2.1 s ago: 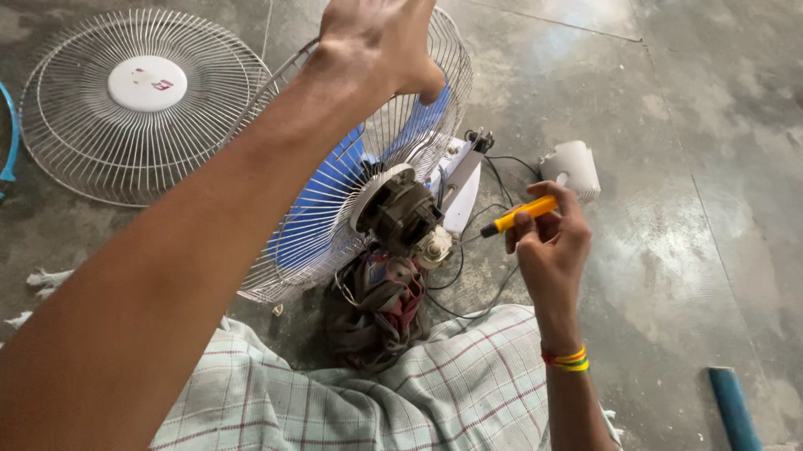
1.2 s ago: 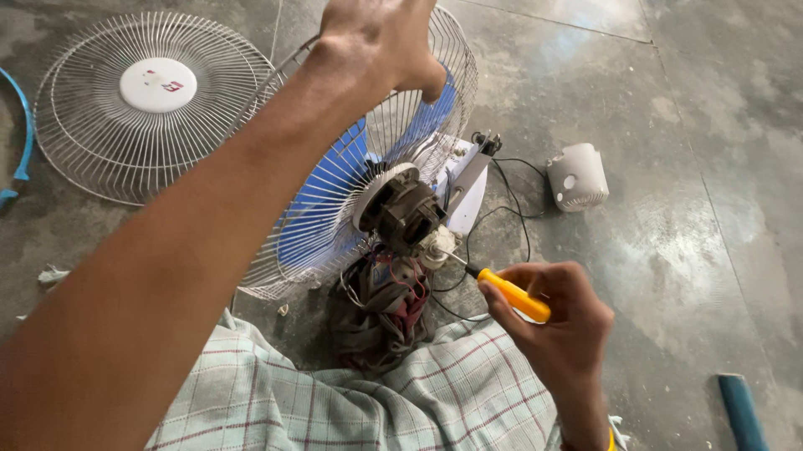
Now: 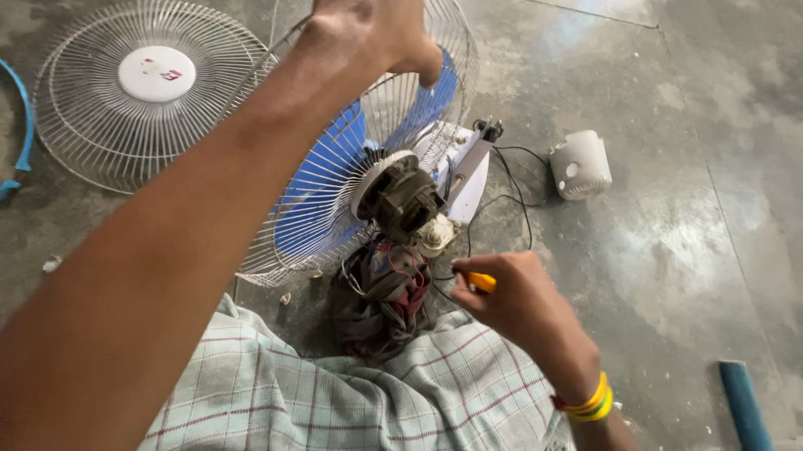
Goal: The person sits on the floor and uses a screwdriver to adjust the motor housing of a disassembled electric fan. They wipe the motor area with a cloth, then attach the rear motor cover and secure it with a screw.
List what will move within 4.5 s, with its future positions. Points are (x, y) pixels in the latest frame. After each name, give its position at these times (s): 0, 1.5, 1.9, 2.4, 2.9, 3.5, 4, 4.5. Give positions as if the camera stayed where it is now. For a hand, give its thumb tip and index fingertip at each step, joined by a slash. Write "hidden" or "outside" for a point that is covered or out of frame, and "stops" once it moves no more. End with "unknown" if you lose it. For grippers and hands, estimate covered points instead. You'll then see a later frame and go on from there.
yellow-handled screwdriver: (476, 279) (473, 280) (434, 273) (436, 264) (433, 282) (475, 287) (483, 288) (480, 263)
left hand: (430, 85)/(397, 38) (426, 92)/(405, 10) (430, 86)/(396, 15) (430, 82)/(402, 12) (426, 87)/outside (416, 78)/outside (424, 78)/outside (409, 78)/outside
right hand: (456, 292)/(452, 264) (450, 287)/(450, 262) (423, 290)/(431, 293) (421, 282)/(427, 287) (419, 291)/(424, 280) (462, 288)/(454, 265) (468, 290)/(453, 266) (459, 270)/(454, 254)

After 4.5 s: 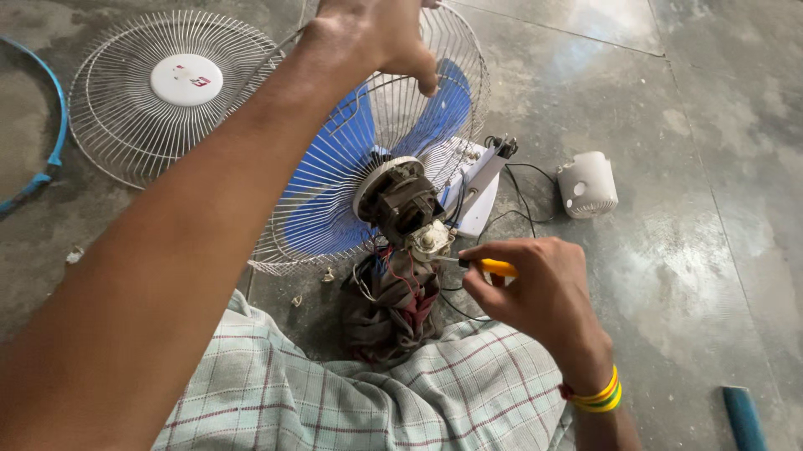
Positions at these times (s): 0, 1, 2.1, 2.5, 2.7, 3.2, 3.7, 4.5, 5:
yellow-handled screwdriver: (489, 266) (471, 263) (466, 279) (458, 272) (461, 276) (466, 280) (541, 290) (462, 276) (462, 276)
grey and maroon cloth rag: (393, 308) (393, 308) (393, 308) (393, 308) (393, 308) (393, 308) (393, 308) (398, 313) (460, 294)
left hand: (428, 91)/(421, 11) (430, 91)/(425, 1) (434, 97)/outside (432, 95)/(427, 1) (437, 99)/outside (436, 93)/outside (423, 93)/outside (417, 94)/(413, 0) (418, 94)/(412, 1)
right hand: (470, 271)/(465, 256) (457, 268)/(456, 251) (451, 274)/(450, 259) (445, 272)/(445, 258) (441, 266)/(440, 248) (446, 271)/(447, 266) (526, 281)/(522, 272) (413, 283)/(424, 271) (492, 259)/(479, 254)

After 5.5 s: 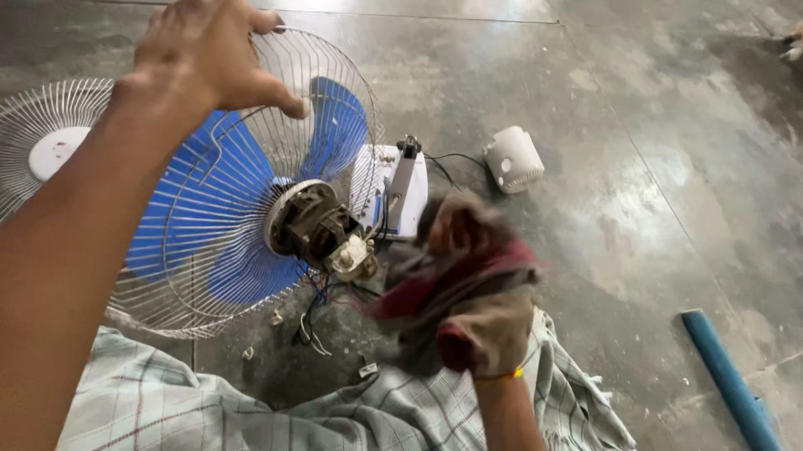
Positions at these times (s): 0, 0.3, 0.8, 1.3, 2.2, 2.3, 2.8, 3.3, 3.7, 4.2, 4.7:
fan head with blue blades, wire guard and motor: (282, 197) (284, 202) (279, 204) (278, 208) (280, 215) (279, 219) (273, 218) (273, 215) stops
grey and maroon cloth rag: (458, 291) (465, 300) (417, 283) (418, 258) (394, 280) (405, 280) (430, 242) (488, 230) (357, 273) (397, 273) (350, 281)
left hand: (302, 119)/(271, 23) (307, 123)/(277, 32) (304, 123)/(279, 32) (307, 123)/(283, 37) (309, 125)/(281, 42) (311, 131)/(282, 37) (305, 129)/(279, 40) (307, 128)/(285, 38) (300, 127)/(276, 32) (300, 126)/(270, 32) (305, 125)/(283, 32)
right hand: (444, 283)/(441, 261) (456, 264)/(453, 238) (429, 262)/(432, 223) (420, 263)/(427, 203) (397, 286)/(409, 243) (408, 265)/(419, 232) (455, 219)/(446, 201) (532, 201)/(498, 190) (395, 263)/(379, 253) (449, 248)/(437, 251) (363, 255)/(370, 241)

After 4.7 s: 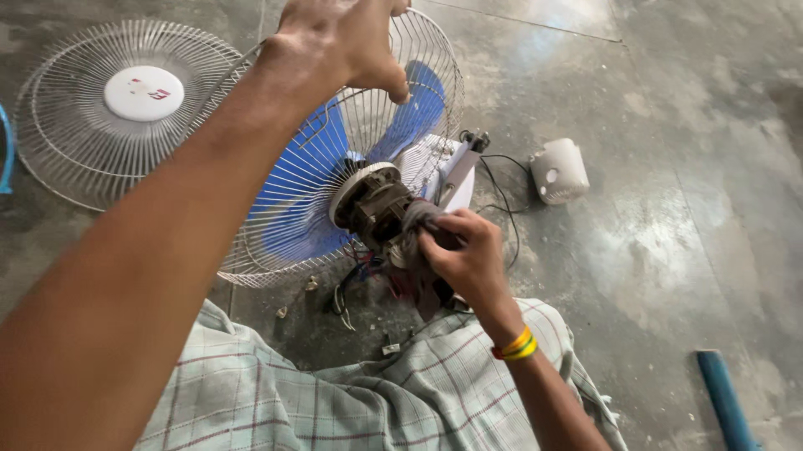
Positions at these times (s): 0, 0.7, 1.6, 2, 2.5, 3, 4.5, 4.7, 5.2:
fan head with blue blades, wire guard and motor: (349, 177) (348, 179) (356, 180) (358, 184) (354, 181) (349, 182) (375, 182) (373, 182) (364, 184)
grey and maroon cloth rag: (424, 254) (420, 261) (399, 261) (440, 274) (411, 263) (428, 277) (436, 273) (436, 274) (428, 284)
left hand: (399, 99)/(397, 4) (402, 100)/(401, 2) (415, 103)/(405, 4) (406, 103)/(398, 16) (410, 103)/(404, 7) (408, 105)/(403, 10) (438, 96)/(424, 49) (434, 90)/(421, 38) (424, 98)/(399, 53)
right hand: (427, 234)/(434, 221) (425, 232)/(430, 220) (403, 246)/(426, 229) (488, 267)/(467, 236) (408, 240)/(432, 229) (447, 269)/(434, 247) (468, 282)/(456, 245) stops

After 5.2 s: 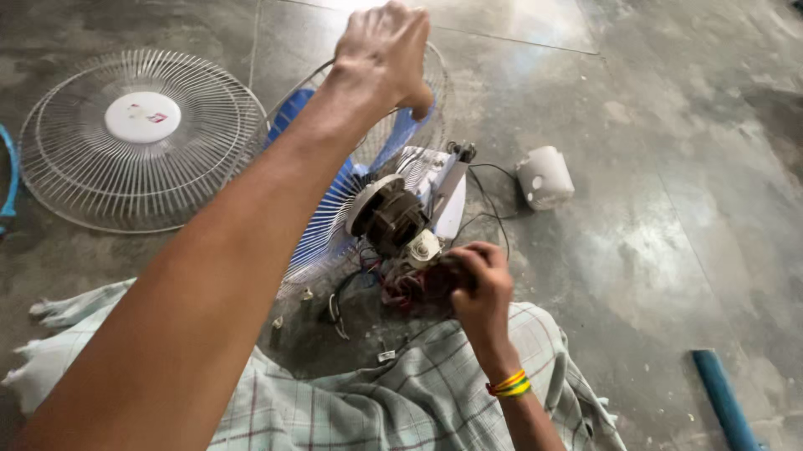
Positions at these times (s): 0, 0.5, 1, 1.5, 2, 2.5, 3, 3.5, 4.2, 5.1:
grey and maroon cloth rag: (427, 283) (429, 272) (435, 266) (440, 268) (431, 267) (428, 267) (426, 265) (464, 259) (472, 232) (426, 253)
left hand: (416, 108)/(392, 68) (418, 113)/(409, 65) (420, 113)/(405, 76) (416, 109)/(403, 66) (422, 114)/(413, 57) (417, 111)/(404, 75) (418, 107)/(405, 78) (419, 107)/(401, 70) (411, 108)/(394, 77) (411, 103)/(401, 77)
right hand: (467, 282)/(455, 247) (448, 261)/(430, 236) (441, 249)/(430, 234) (455, 269)/(434, 259) (457, 258)/(413, 241) (455, 259)/(412, 239) (457, 269)/(421, 238) (515, 230)/(511, 213) (475, 221)/(483, 192) (431, 277)/(419, 258)

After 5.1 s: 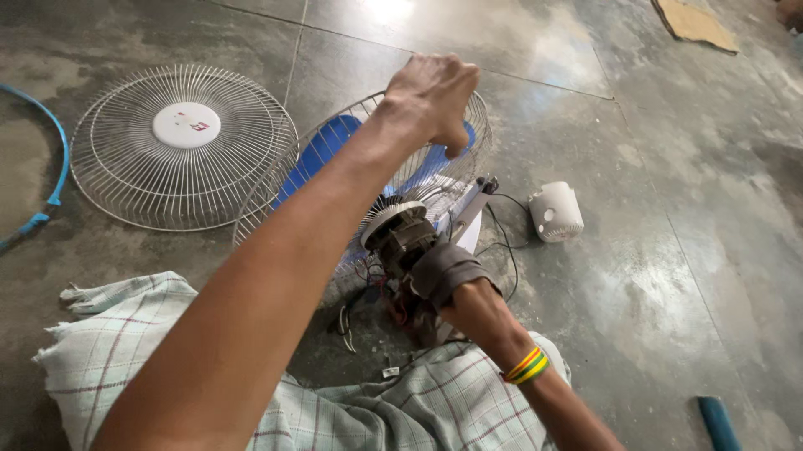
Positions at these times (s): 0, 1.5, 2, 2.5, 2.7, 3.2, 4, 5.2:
fan head with blue blades, wire guard and motor: (383, 209) (382, 205) (380, 204) (373, 201) (371, 201) (370, 199) (368, 196) (376, 189)
grey and maroon cloth rag: (442, 278) (429, 271) (420, 276) (442, 282) (415, 267) (434, 286) (511, 305) (437, 327)
left hand: (441, 138)/(436, 114) (445, 140)/(435, 107) (438, 133)/(425, 105) (429, 136)/(414, 101) (429, 138)/(417, 100) (431, 135)/(431, 68) (411, 134)/(384, 90) (416, 134)/(420, 62)
right hand: (444, 301)/(435, 283) (425, 266)/(451, 252) (418, 269)/(434, 245) (468, 274)/(468, 254) (412, 270)/(440, 255) (459, 280)/(449, 257) (604, 250)/(580, 248) (461, 287)/(460, 288)

